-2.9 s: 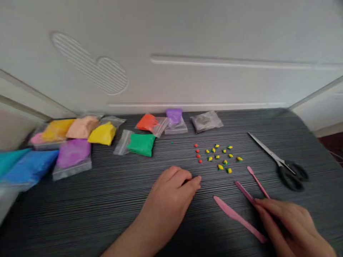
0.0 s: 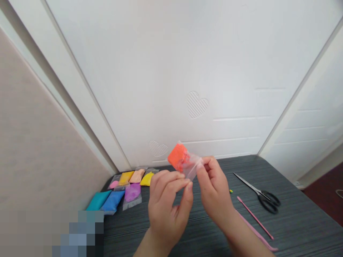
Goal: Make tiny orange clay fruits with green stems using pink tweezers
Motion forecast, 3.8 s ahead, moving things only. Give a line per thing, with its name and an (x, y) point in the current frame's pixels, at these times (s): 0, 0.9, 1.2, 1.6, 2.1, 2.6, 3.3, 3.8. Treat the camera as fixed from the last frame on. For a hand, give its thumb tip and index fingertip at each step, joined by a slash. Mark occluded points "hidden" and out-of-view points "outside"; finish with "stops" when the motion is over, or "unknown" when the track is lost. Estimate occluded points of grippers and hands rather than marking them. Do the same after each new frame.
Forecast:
zip bag of orange clay: (183, 160) (186, 185) (186, 187) (186, 188) (184, 188) (182, 194) (180, 195) (181, 192)
left hand: (184, 187)/(188, 185) (186, 201)/(182, 172) (188, 201)/(185, 173) (190, 202)/(188, 176) (188, 202)/(186, 174) (176, 189)/(177, 169) (179, 198)/(178, 182) (178, 193)/(179, 176)
right hand: (200, 165)/(195, 167) (205, 179)/(207, 177) (202, 189)/(188, 180) (201, 187)/(189, 171) (196, 190)/(182, 181) (193, 205)/(181, 187) (193, 199)/(180, 189) (196, 198)/(183, 186)

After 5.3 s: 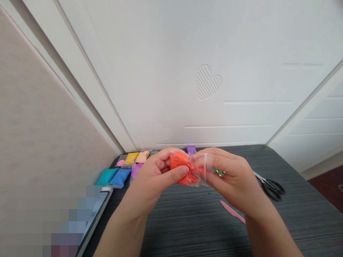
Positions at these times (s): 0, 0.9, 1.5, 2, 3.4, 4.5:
zip bag of orange clay: (186, 168) (164, 151) (156, 145) (159, 144) (175, 179) (175, 178)
small piece of orange clay: hidden (234, 143) (213, 139) (212, 143) (195, 194) hidden
left hand: (187, 169)/(189, 160) (162, 151)/(163, 146) (153, 146)/(155, 142) (155, 146)/(156, 142) (170, 175)/(174, 173) (166, 172)/(172, 171)
right hand: (200, 172)/(191, 168) (224, 144)/(219, 138) (217, 138)/(212, 133) (213, 142)/(211, 142) (198, 198)/(191, 192) (192, 210)/(190, 211)

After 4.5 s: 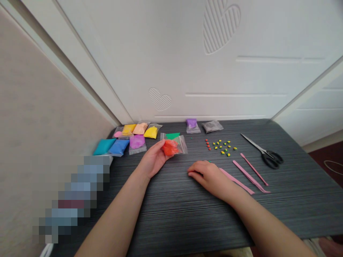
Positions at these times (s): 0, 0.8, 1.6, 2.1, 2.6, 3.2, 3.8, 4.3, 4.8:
zip bag of orange clay: (174, 147) (182, 159) (183, 158) (183, 160) (187, 159) (185, 157) (187, 162) (187, 162) (170, 148)
left hand: (164, 141)/(170, 141) (178, 149)/(183, 151) (176, 149)/(182, 150) (176, 150)/(182, 153) (183, 157)/(185, 153) (182, 156)/(184, 150) (188, 164)/(189, 158) (189, 164)/(189, 158) (168, 149)/(170, 144)
right hand: (191, 175)/(189, 176) (195, 162)/(195, 159) (199, 160)/(194, 160) (197, 161)/(191, 160) (195, 162)/(196, 162) (199, 163)/(193, 160) (195, 166)/(188, 160) (194, 165)/(190, 163) (201, 165)/(195, 163)

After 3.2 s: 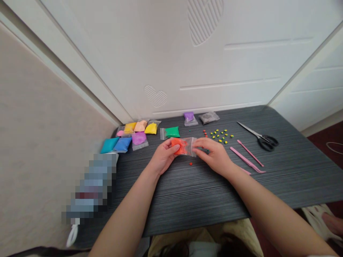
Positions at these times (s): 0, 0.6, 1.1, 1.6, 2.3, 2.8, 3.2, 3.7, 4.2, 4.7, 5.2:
zip bag of orange clay: (183, 146) (186, 151) (186, 152) (169, 140) (168, 139) (168, 140) (169, 139) (171, 141) (182, 147) (187, 149) (186, 148)
left hand: (180, 146)/(182, 141) (187, 153)/(187, 148) (187, 153)/(188, 147) (167, 141)/(168, 137) (165, 139)/(166, 136) (166, 139)/(168, 136) (166, 139)/(167, 136) (169, 141)/(169, 137) (182, 149)/(181, 144) (187, 152)/(187, 146) (185, 150)/(185, 146)
right hand: (196, 151)/(191, 148) (193, 154)/(186, 149) (192, 153)/(188, 152) (198, 152)/(192, 151) (192, 162)/(192, 162) (190, 163)/(193, 164) (193, 159)/(188, 160) (192, 164)/(187, 163) (199, 146)/(196, 137) (200, 144)/(199, 146) (199, 145)/(197, 147)

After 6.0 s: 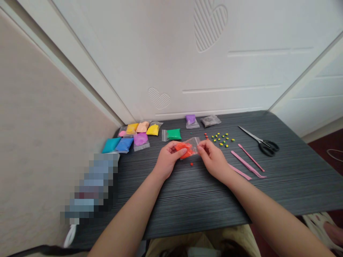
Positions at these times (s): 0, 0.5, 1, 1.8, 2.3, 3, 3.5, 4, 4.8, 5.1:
zip bag of orange clay: (186, 148) (180, 145) (171, 142) (164, 139) stops
small piece of orange clay: (192, 164) (192, 164) (191, 165) (191, 157) (193, 157) (198, 151) (202, 144) (189, 161) hidden hidden
left hand: (186, 150)/(184, 147) (179, 146)/(176, 137) (170, 142)/(167, 139) (164, 139)/(160, 137) (163, 139)/(160, 137) (163, 139)/(160, 137) (161, 139)/(159, 136) (159, 139)/(157, 136) (159, 146)/(158, 141) (159, 145)/(158, 142)
right hand: (199, 148)/(198, 150) (201, 148)/(199, 147) (191, 165)/(192, 165) (193, 158)/(190, 158) (193, 159)/(192, 160) (199, 153)/(199, 151) (203, 147)/(200, 142) (192, 160)/(192, 160) (191, 171)/(193, 169) (194, 175)/(191, 174)

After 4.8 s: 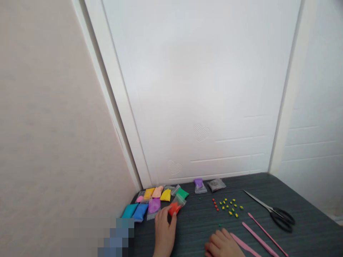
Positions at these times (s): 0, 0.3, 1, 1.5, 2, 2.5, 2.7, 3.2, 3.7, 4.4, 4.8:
small piece of orange clay: hidden hidden hidden hidden hidden (205, 251) (205, 247) (206, 238) hidden hidden hidden
right hand: (205, 250)/(209, 249) (209, 256)/(206, 255) outside/(204, 248) outside/(205, 249) outside/(204, 252) outside/(203, 252) outside/(204, 247) stops

